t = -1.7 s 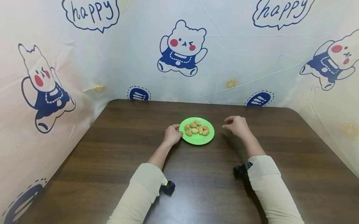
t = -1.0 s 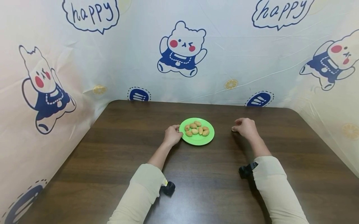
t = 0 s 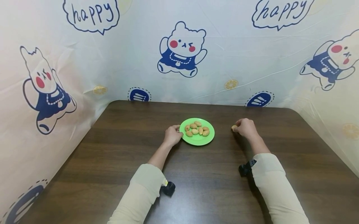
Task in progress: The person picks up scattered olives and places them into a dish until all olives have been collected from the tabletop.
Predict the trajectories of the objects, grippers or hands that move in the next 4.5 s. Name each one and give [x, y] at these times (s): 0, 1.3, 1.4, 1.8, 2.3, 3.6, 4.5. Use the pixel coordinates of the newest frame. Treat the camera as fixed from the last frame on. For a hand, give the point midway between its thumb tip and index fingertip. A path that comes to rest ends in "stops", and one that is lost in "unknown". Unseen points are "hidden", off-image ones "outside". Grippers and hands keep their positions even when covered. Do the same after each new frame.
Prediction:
tan olive: [234, 128] [230, 127] [228, 127] [222, 127] [217, 127] [207, 130] [200, 134]
right hand: [230, 127] [226, 128] [225, 128] [219, 128] [215, 128] [204, 130] [196, 134]

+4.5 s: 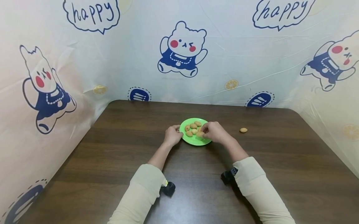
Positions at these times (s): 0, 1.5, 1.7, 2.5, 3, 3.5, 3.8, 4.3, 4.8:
right hand: [196, 135] [197, 137] [199, 136] [209, 133] [218, 131] [225, 129] [229, 127] [235, 125] [240, 126]

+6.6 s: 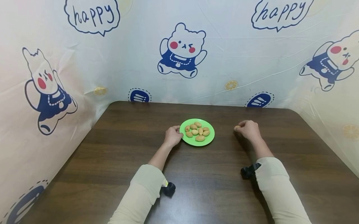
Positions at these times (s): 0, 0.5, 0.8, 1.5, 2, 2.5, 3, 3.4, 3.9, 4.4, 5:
tan olive: [237, 128] [230, 126] [225, 127] [215, 127] [205, 129] [198, 132] [195, 134] [194, 136] stops
right hand: [233, 127] [225, 126] [220, 126] [209, 127] [200, 129] [192, 131] [189, 134] [188, 136] [188, 138] [188, 139] [194, 133]

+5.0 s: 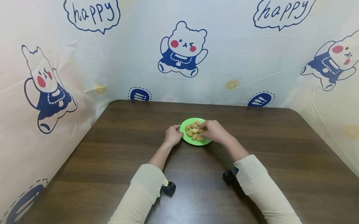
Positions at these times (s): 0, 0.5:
right hand: [195, 132] [210, 122]

